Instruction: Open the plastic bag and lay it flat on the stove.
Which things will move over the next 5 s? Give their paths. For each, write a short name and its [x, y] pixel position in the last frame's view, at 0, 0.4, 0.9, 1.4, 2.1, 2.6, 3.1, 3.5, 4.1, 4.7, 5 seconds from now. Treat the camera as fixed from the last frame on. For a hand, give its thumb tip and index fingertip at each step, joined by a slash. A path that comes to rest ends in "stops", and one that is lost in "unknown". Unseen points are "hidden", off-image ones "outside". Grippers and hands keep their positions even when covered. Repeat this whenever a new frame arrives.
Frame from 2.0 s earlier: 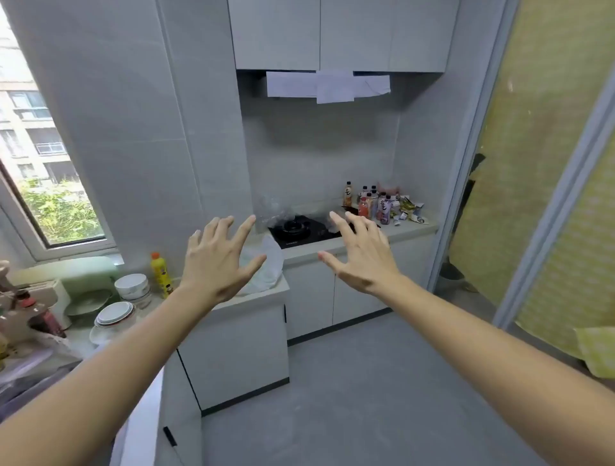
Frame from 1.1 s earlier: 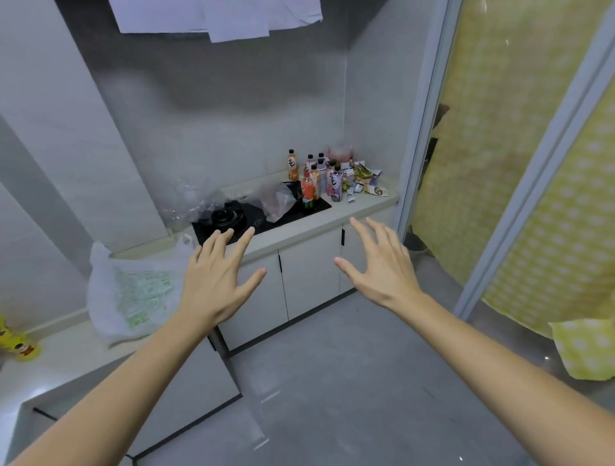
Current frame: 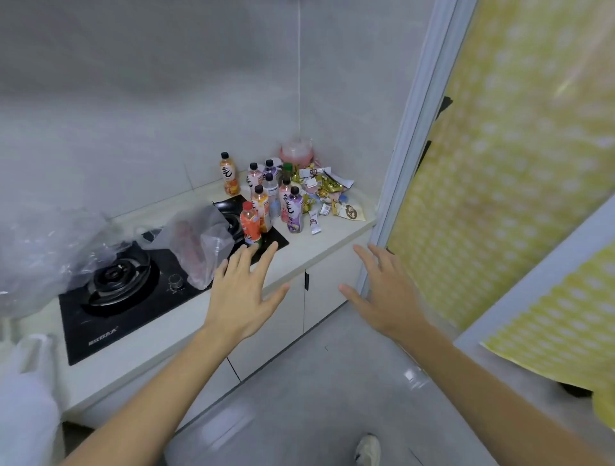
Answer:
clear plastic bag with red print: [195, 242] [195, 242] [195, 242] [195, 242] [202, 244] [194, 239] [194, 224] [216, 214] [237, 241] [249, 245] [255, 256]
left hand: [284, 280]/[270, 244] [309, 223]/[294, 199] [266, 206]/[245, 193] [197, 210]/[179, 206] [181, 226]/[156, 235] [163, 204]/[162, 217] [168, 181]/[155, 185] [203, 184]/[193, 165] [250, 207]/[225, 219] [239, 216]/[232, 221] [225, 242]/[219, 237]
right hand: [342, 281]/[358, 246] [348, 223]/[353, 197] [298, 200]/[295, 180] [219, 196]/[216, 179] [195, 208]/[199, 197] [181, 192]/[191, 203] [191, 185]/[193, 181] [220, 186]/[202, 165] [255, 201]/[251, 203] [270, 205]/[269, 210] [281, 215]/[275, 219]

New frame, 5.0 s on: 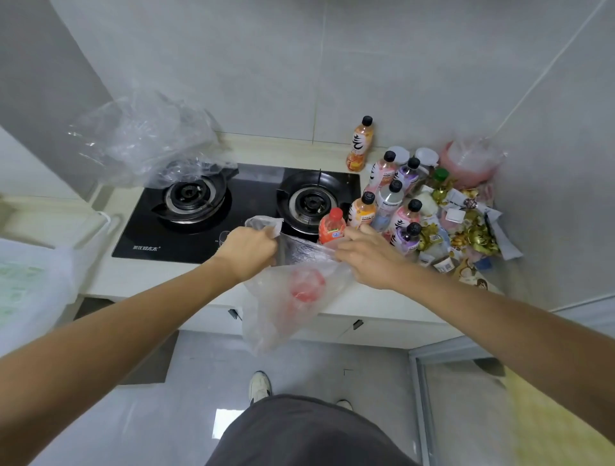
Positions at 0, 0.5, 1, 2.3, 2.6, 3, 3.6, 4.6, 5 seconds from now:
clear plastic bag with red print: [293, 288] [293, 298] [293, 306] [302, 274] [290, 278] [289, 278] [287, 263] [240, 231] [247, 246]
left hand: [265, 254]/[265, 242] [264, 285]/[264, 269] [287, 293]/[270, 263] [275, 263]/[260, 246] [267, 274]/[250, 251] [255, 278]/[238, 260] [224, 258]/[253, 238] [177, 241]/[198, 206] [191, 254]/[220, 236]
right hand: [359, 263]/[347, 264] [353, 276]/[356, 278] [372, 277]/[367, 285] [389, 286]/[394, 280] [366, 288]/[344, 287] [344, 289]/[347, 275] [326, 286]/[315, 257] [281, 252]/[271, 211] [292, 264]/[274, 250]

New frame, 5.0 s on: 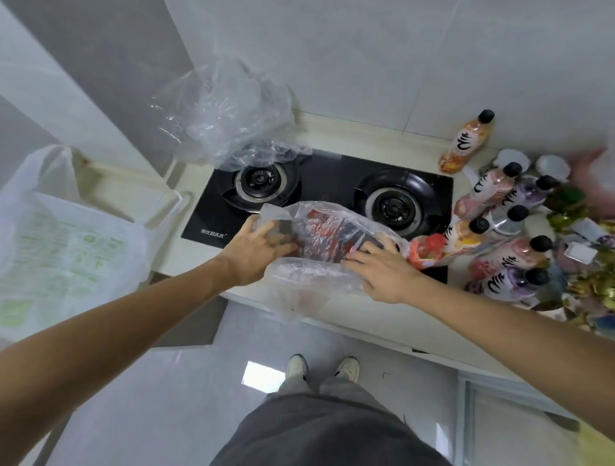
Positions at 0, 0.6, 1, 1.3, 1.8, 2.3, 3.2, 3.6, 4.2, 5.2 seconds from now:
clear plastic bag with red print: [317, 255] [316, 296] [319, 297] [321, 299] [318, 300] [316, 266] [315, 288] [322, 289] [331, 291] [325, 296]
left hand: [260, 259]/[293, 243] [283, 285]/[275, 284] [285, 308]/[289, 283] [283, 305]/[299, 299] [278, 315]/[282, 272] [276, 279]/[290, 232] [281, 303]/[286, 269] [284, 312]/[288, 261] [295, 317]/[315, 292] [303, 320]/[301, 296]
right hand: [367, 285]/[347, 264] [349, 277]/[353, 275] [348, 310]/[342, 265] [357, 303]/[342, 281] [365, 335]/[337, 289] [352, 296]/[339, 253] [354, 323]/[335, 283] [359, 327]/[335, 275] [361, 324]/[339, 277] [351, 313]/[354, 303]

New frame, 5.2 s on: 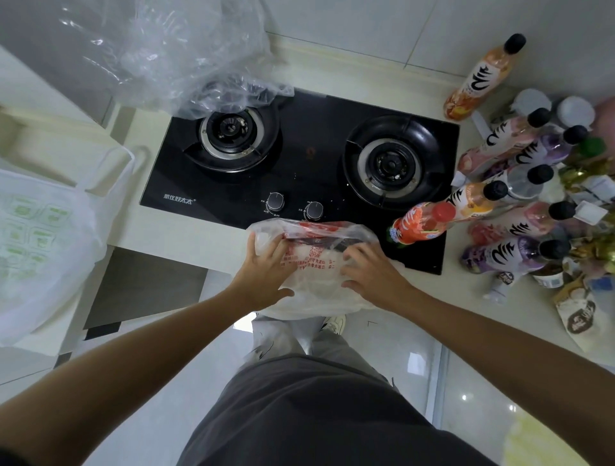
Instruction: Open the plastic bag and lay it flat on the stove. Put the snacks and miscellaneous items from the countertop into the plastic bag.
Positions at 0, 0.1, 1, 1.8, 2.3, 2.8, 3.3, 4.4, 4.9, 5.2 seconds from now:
clear plastic bag with red print: [315, 269] [316, 269] [372, 301] [465, 316] [479, 311] [477, 297] [477, 283] [527, 311] stops
purple drink bottle with black cap: [511, 254] [511, 254] [511, 254] [511, 254] [511, 254] [512, 249] [498, 223] [510, 224] stops
left hand: [291, 296]/[288, 269] [292, 294]/[286, 261] [348, 338]/[357, 276] [443, 348]/[455, 292] [473, 341]/[481, 283] [480, 332]/[486, 271] [481, 312]/[475, 252] [552, 319]/[538, 296] outside/[612, 249] outside/[602, 237]
right hand: [343, 288]/[347, 276] [349, 300]/[348, 270] [422, 360]/[408, 295] [510, 366]/[504, 301] [516, 353]/[509, 293] [504, 332]/[502, 274] [497, 315]/[501, 259] [601, 311]/[604, 292] outside outside

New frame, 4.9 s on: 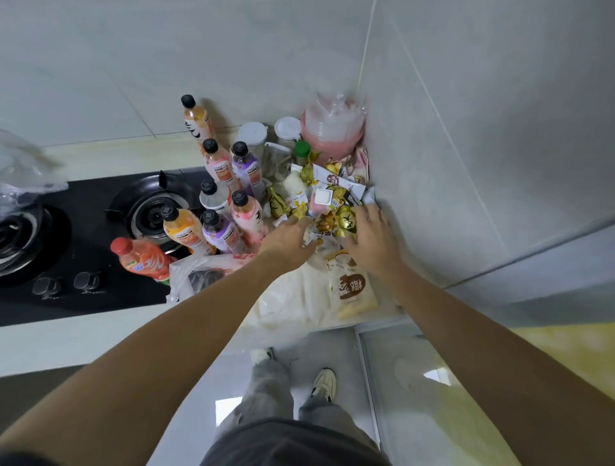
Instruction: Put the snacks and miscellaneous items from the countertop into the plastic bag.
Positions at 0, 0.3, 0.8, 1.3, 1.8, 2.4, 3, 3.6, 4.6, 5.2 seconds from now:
cream snack pouch with brown logo: [350, 284] [350, 284] [350, 284] [350, 284] [350, 284] [348, 284] [348, 278] [321, 260] [277, 299] [272, 301]
black stick packet: [354, 199] [354, 203] [361, 203] [294, 272] [279, 283] [279, 283] [279, 283] [279, 283] hidden hidden
small gold-wrapped snacks: [325, 223] [334, 219] [316, 209] [255, 285] [260, 296] [265, 301] [270, 306] [270, 306] hidden hidden
shiny gold foil snack packet: [345, 220] [345, 220] [345, 220] [345, 220] [345, 220] [353, 221] [356, 226] [262, 259] hidden hidden
left hand: [316, 241]/[311, 220] [336, 223]/[327, 212] [319, 213]/[310, 208] [256, 295]/[245, 281] [260, 288]/[251, 267] [351, 239]/[349, 218] [340, 229]/[358, 215] [264, 281]/[271, 256] [251, 293]/[258, 268] [320, 241]/[315, 224]
right hand: [348, 237]/[356, 216] [351, 213]/[357, 199] [351, 202]/[351, 198] [284, 284]/[286, 269] [298, 268]/[303, 257] [340, 281]/[352, 254] [357, 273]/[362, 257] [336, 245]/[330, 232] [281, 273]/[281, 260] [339, 224]/[361, 201]

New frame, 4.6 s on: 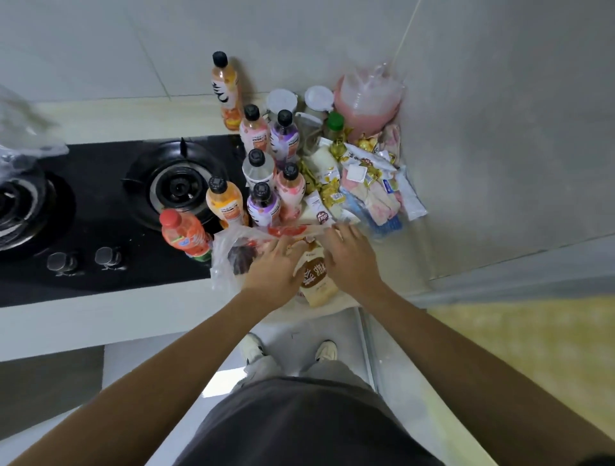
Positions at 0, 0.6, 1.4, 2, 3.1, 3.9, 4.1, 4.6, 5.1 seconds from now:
long white packet: [409, 196] [404, 173] [363, 210] [294, 253] hidden [301, 281] stops
white sachet with brown logo: [319, 210] [315, 200] [318, 246] [276, 257] hidden hidden hidden hidden hidden
yellow and white snack packet: hidden hidden [374, 166] [374, 166] [376, 165] [366, 193] [321, 240] [311, 258] [325, 269]
small white packet: [357, 174] [357, 174] [357, 174] [357, 174] [356, 165] [335, 222] [294, 260] [291, 259] [270, 246]
left hand: [301, 268]/[306, 244] [359, 217]/[353, 200] [329, 255]/[319, 236] [275, 271]/[272, 245] [374, 180]/[365, 167] [345, 229]/[337, 212] [299, 271]/[297, 250] [282, 270]/[282, 256] [346, 215]/[347, 195]
right hand: [330, 249]/[328, 235] [380, 201]/[401, 178] [363, 241]/[359, 225] [302, 271]/[291, 250] [386, 176]/[384, 152] [371, 205]/[376, 189] [327, 252]/[334, 236] [308, 275]/[314, 253] [389, 206]/[396, 188]

